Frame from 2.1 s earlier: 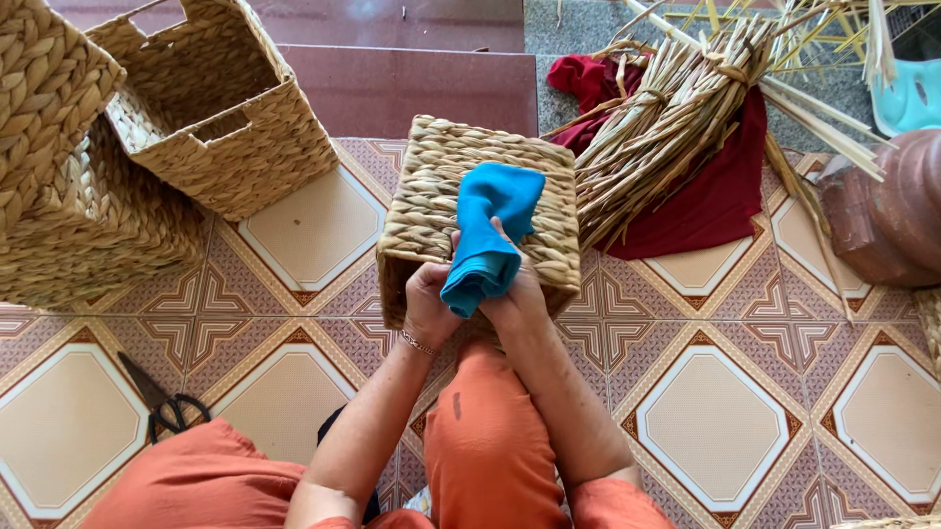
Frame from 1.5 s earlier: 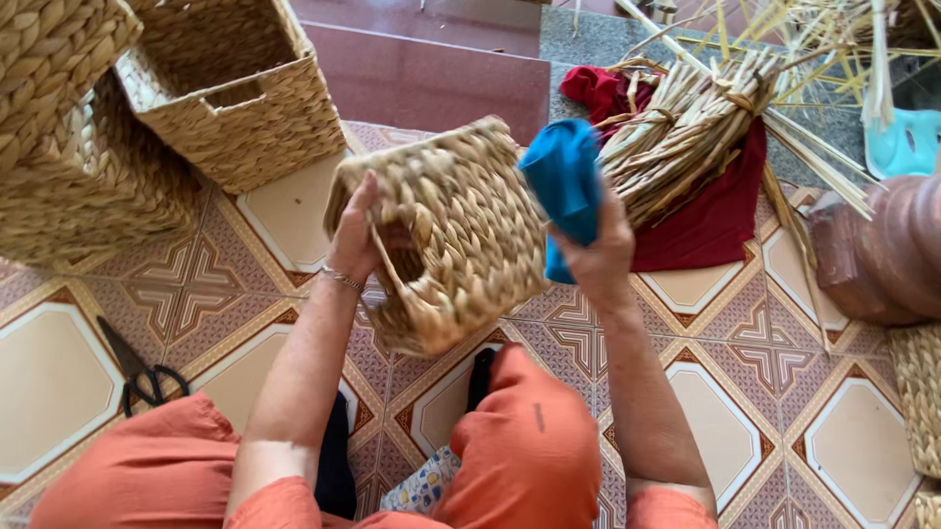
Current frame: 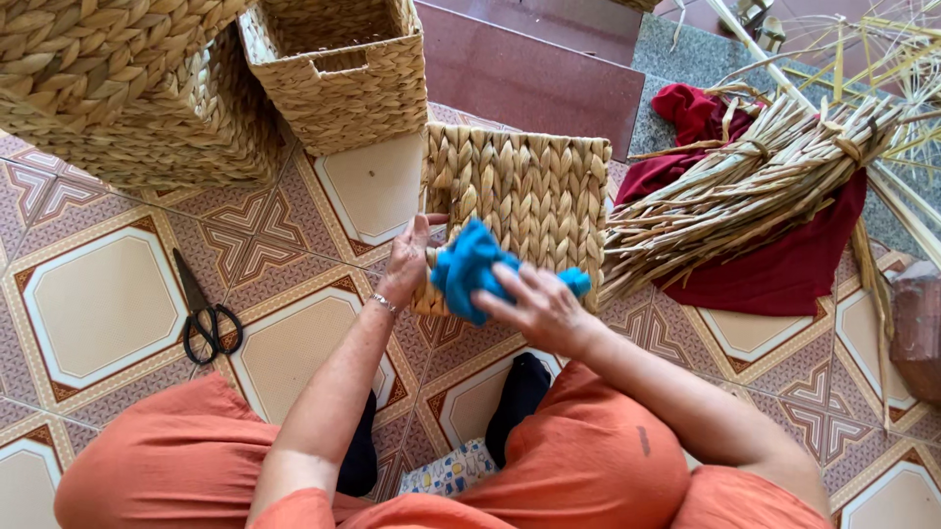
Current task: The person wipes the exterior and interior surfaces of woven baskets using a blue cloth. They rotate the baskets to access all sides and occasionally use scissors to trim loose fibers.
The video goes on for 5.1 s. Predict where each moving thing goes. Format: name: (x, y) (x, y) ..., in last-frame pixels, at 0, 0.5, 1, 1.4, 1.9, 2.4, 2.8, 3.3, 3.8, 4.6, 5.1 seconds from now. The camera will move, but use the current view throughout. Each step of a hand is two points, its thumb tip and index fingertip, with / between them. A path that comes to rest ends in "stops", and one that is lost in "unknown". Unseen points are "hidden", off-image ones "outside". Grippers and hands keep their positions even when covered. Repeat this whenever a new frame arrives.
woven square basket: (515, 213) (521, 240) (507, 230) (499, 224) (529, 257) (544, 272) (525, 305) (522, 225) (495, 226) (499, 223) (491, 227)
blue cloth: (482, 272) (495, 149) (464, 257) (485, 266) (666, 165) (619, 180) (634, 242) (547, 231) (471, 248) (444, 231) (563, 200)
left hand: (421, 217)/(445, 220) (427, 236)/(455, 238) (411, 238)/(434, 223) (407, 235)/(422, 218) (464, 270)/(461, 229) (474, 288)/(477, 245) (474, 224)/(491, 229) (469, 232)/(511, 235) (408, 243)/(436, 250) (422, 244)/(439, 237) (401, 175)/(423, 182)
right hand: (506, 304)/(478, 295) (508, 179)/(495, 163) (492, 264)/(473, 269) (504, 298)/(481, 288) (665, 169)/(692, 141) (617, 189)/(625, 157) (625, 242)/(628, 211) (556, 266)/(546, 235) (482, 281)/(465, 263) (452, 248)/(437, 240) (557, 204)/(568, 174)

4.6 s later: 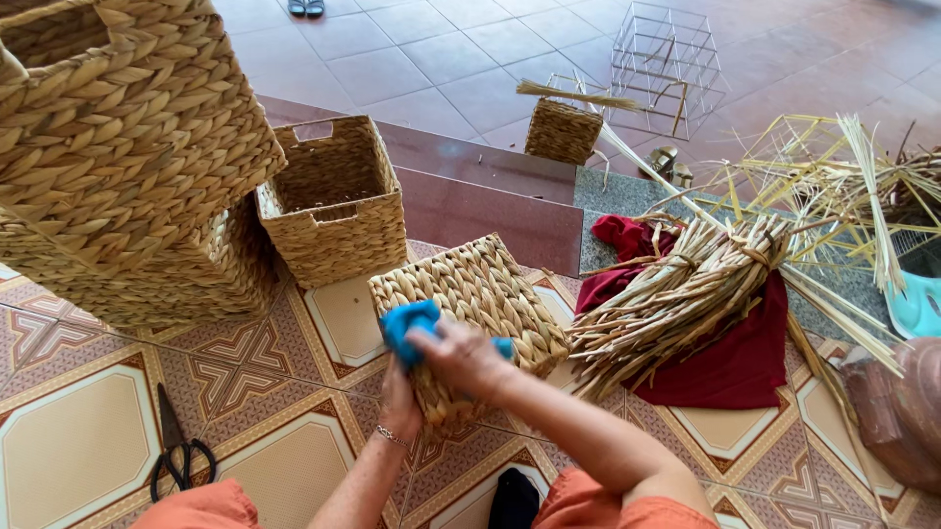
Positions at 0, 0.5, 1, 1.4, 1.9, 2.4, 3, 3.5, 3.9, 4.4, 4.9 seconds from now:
woven square basket: (468, 323) (461, 327) (498, 344) (468, 330) (510, 298) (519, 317) (481, 355) stops
blue cloth: (419, 331) (519, 297) (570, 282) (507, 305) (633, 263) (475, 336) (435, 382) (522, 281) (428, 364) (444, 309) (567, 286)
left hand: (399, 347)/(414, 341) (379, 287)/(397, 294) (477, 324)/(488, 321) (394, 292)/(440, 289) (485, 334)/(480, 329) (450, 335)/(472, 334) (410, 324)/(423, 339) (411, 314)/(424, 327) (408, 312)/(420, 327) (400, 304)/(420, 317) (414, 306)/(426, 320)
right hand: (427, 345)/(414, 339) (515, 301)/(520, 276) (562, 272)/(583, 245) (520, 325)/(510, 302) (641, 253)/(643, 243) (487, 361)/(471, 346) (458, 395)/(445, 388) (511, 294)/(533, 254) (456, 384)/(433, 366) (470, 330)/(448, 318) (568, 288)/(578, 263)

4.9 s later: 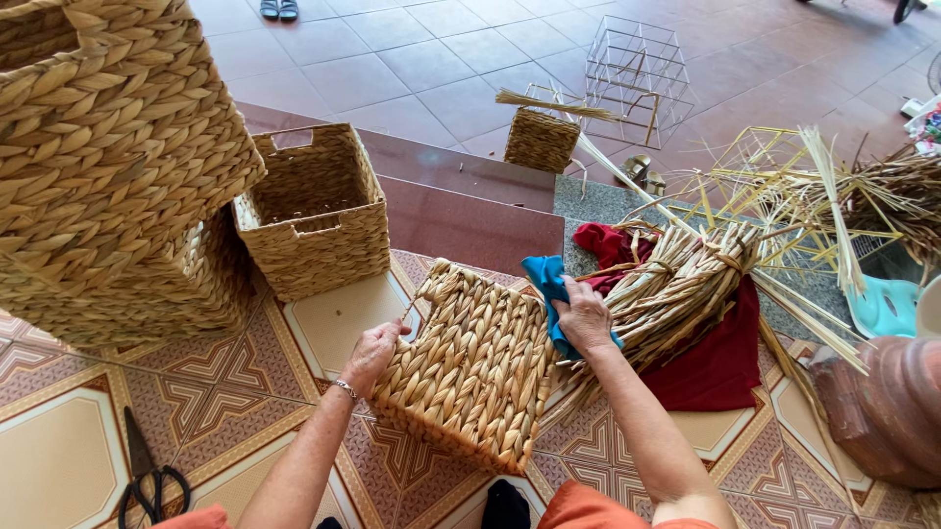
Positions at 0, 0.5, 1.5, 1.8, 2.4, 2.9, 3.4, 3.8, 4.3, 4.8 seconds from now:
woven square basket: (465, 364) (479, 370) (450, 312) (453, 307) (456, 293) (454, 298) (454, 286) stops
blue cloth: (553, 297) (582, 316) (518, 266) (402, 355) (433, 299) (471, 314) (450, 366) (420, 432) (459, 424) (459, 424)
black scissors: (144, 470) (144, 470) (144, 470) (144, 470) (144, 470) (144, 470) (144, 470) (154, 423) (267, 332) (497, 282)
left hand: (397, 320)/(410, 335) (424, 281)/(431, 298) (370, 317)/(384, 320) (365, 322)/(381, 332) (361, 319)/(377, 322) (365, 321)/(376, 323) (199, 443)/(157, 453) (199, 446)/(146, 459) (250, 373)/(248, 359) (501, 373)/(489, 318)
right hand: (554, 300)/(564, 274) (581, 299)/(579, 297) (529, 277)/(520, 256) (429, 369)/(405, 356) (461, 314)/(440, 310) (501, 328)/(474, 311) (482, 394)/(450, 372) (447, 452)/(424, 426) (425, 411)/(418, 397) (498, 332)/(494, 298)

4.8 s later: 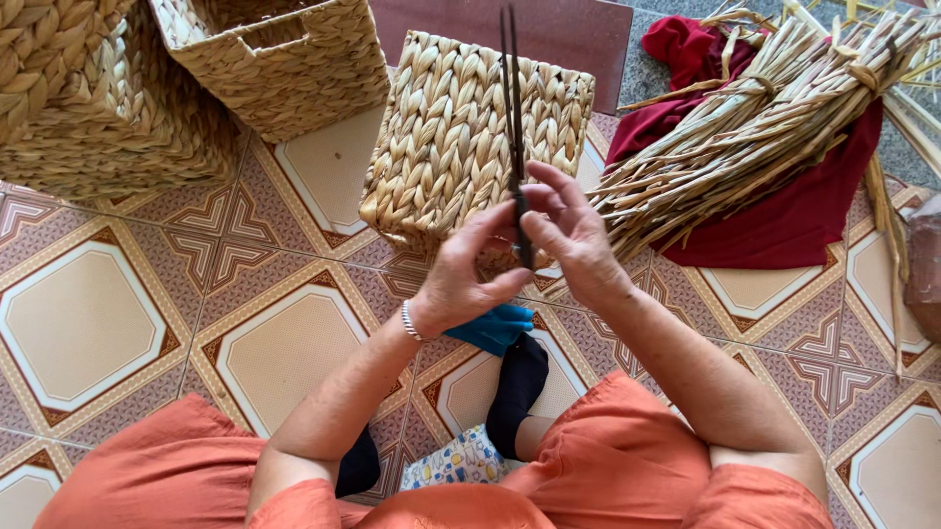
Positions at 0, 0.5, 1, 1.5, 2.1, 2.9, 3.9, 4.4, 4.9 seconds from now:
woven square basket: (478, 147) (478, 147) (478, 147) (478, 147) (478, 147) (492, 153) (495, 165) (507, 194) (500, 247)
blue cloth: (490, 326) (490, 326) (490, 326) (490, 326) (490, 326) (490, 326) (450, 209) (455, 172) (635, 113)
black scissors: (518, 169) (590, 169) (596, 180) (593, 183) (585, 170) (620, 289) stops
left hand: (528, 272)/(518, 201) (532, 168)/(533, 147) (516, 118)/(509, 118) (516, 113)/(507, 115) (443, 76)/(445, 79) (383, 146)/(408, 161) (393, 168)/(406, 177) (398, 198)/(415, 205) (389, 264)/(412, 259)
right hand: (530, 219)/(531, 167) (601, 202)/(602, 179) (581, 233)/(617, 172) (586, 233)/(614, 171) (578, 212)/(599, 162) (601, 306)/(600, 307) (465, 279)/(453, 219) (492, 206)/(470, 190) (638, 141)/(657, 105)

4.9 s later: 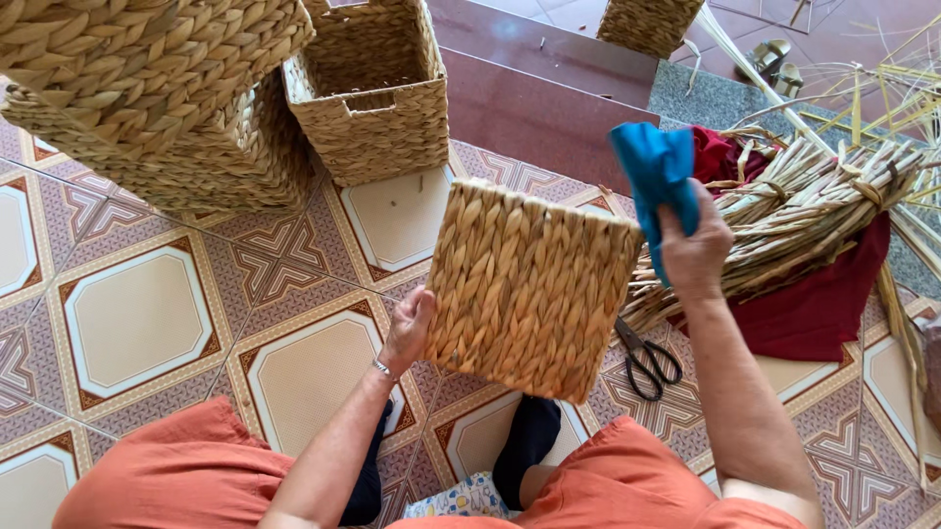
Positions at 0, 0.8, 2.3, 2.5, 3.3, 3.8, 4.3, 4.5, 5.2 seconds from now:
woven square basket: (529, 289) (517, 312) (521, 251) (514, 251) (521, 261) (520, 261) (502, 250) (507, 238) (507, 238)
blue cloth: (657, 184) (635, 259) (516, 230) (566, 182) (487, 207) (583, 176) (490, 289) (494, 280) (496, 267)
left hand: (429, 294)/(448, 294) (438, 246)/(448, 270) (417, 255)/(435, 254) (416, 254)/(433, 248) (415, 257)/(434, 253) (450, 273)/(459, 258) (412, 264)/(421, 264) (417, 221)/(416, 205) (444, 186)/(443, 176)
right hand: (659, 206)/(676, 178) (643, 274)/(644, 247) (558, 247)/(532, 229) (593, 212)/(578, 183) (506, 232)/(490, 220) (604, 199)/(598, 170) (529, 322)/(498, 299) (532, 317)/(501, 291) (518, 319)/(504, 277)

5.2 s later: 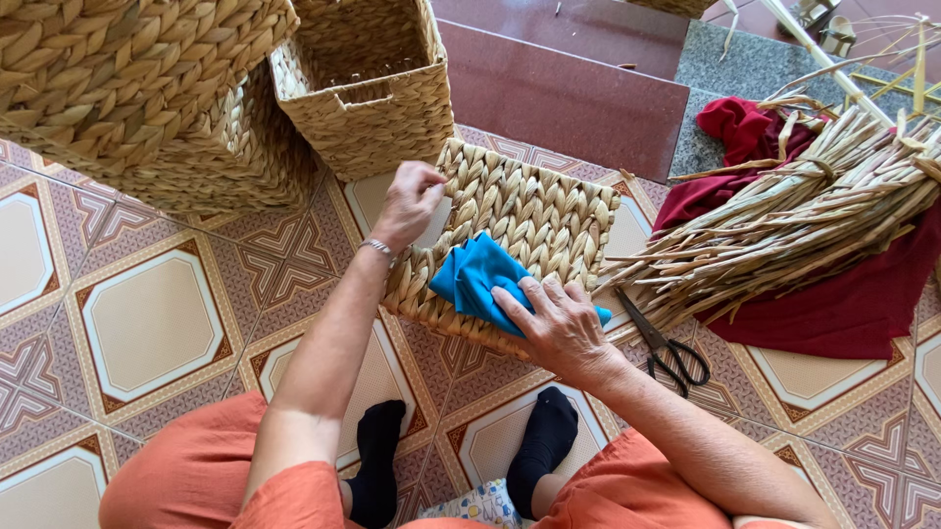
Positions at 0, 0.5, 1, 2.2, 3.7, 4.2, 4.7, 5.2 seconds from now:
woven square basket: (503, 242) (508, 248) (507, 243) (504, 250) (527, 248) (540, 251) (524, 246) (540, 243)
blue cloth: (485, 282) (491, 265) (470, 339) (604, 243) (665, 264) (615, 286) (660, 275) (529, 351)
left hand: (440, 185)/(438, 174) (408, 247)/(419, 263) (407, 244)/(418, 256) (534, 352)/(523, 311) (560, 352)/(557, 339) (504, 303)/(503, 300) (579, 333)/(576, 329) (456, 261)/(436, 232)
right hand: (512, 332)/(495, 290) (522, 286)/(503, 270) (495, 358)/(476, 345) (603, 277)/(620, 236) (668, 285)/(689, 252) (630, 319)/(633, 285) (661, 296)/(681, 260) (567, 386)/(545, 352)

